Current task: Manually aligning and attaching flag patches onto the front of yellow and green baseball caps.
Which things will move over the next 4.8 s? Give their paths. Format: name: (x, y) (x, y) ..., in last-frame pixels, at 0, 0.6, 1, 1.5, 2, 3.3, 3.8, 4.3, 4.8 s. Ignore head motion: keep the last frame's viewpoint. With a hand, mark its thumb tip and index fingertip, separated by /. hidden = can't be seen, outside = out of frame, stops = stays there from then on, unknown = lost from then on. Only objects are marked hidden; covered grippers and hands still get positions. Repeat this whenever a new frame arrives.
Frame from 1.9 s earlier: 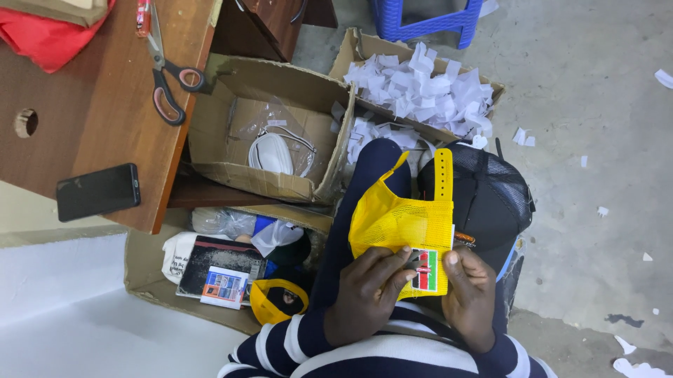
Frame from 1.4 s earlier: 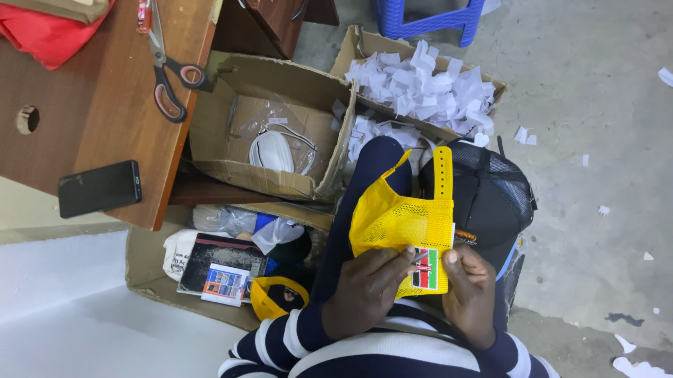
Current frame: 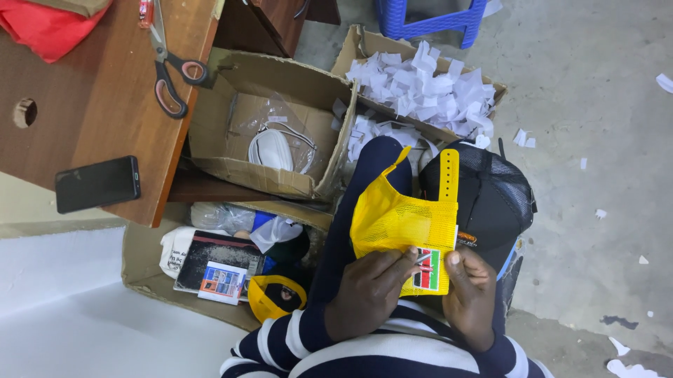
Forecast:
left hand: (416, 275)/(415, 251) (414, 274)/(410, 248) (415, 272)/(410, 249) (414, 276)/(412, 252) (411, 273)/(411, 249) (402, 276)/(406, 253) (401, 279)/(408, 257) stops

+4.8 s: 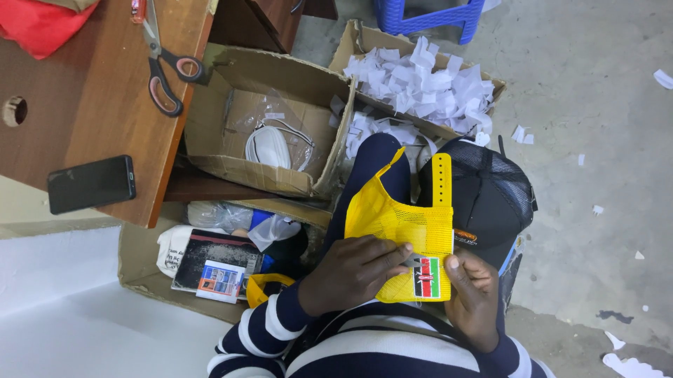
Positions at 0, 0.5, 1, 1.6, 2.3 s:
left hand: (398, 281)/(410, 259) (404, 276)/(409, 254) (415, 277)/(415, 251) stops

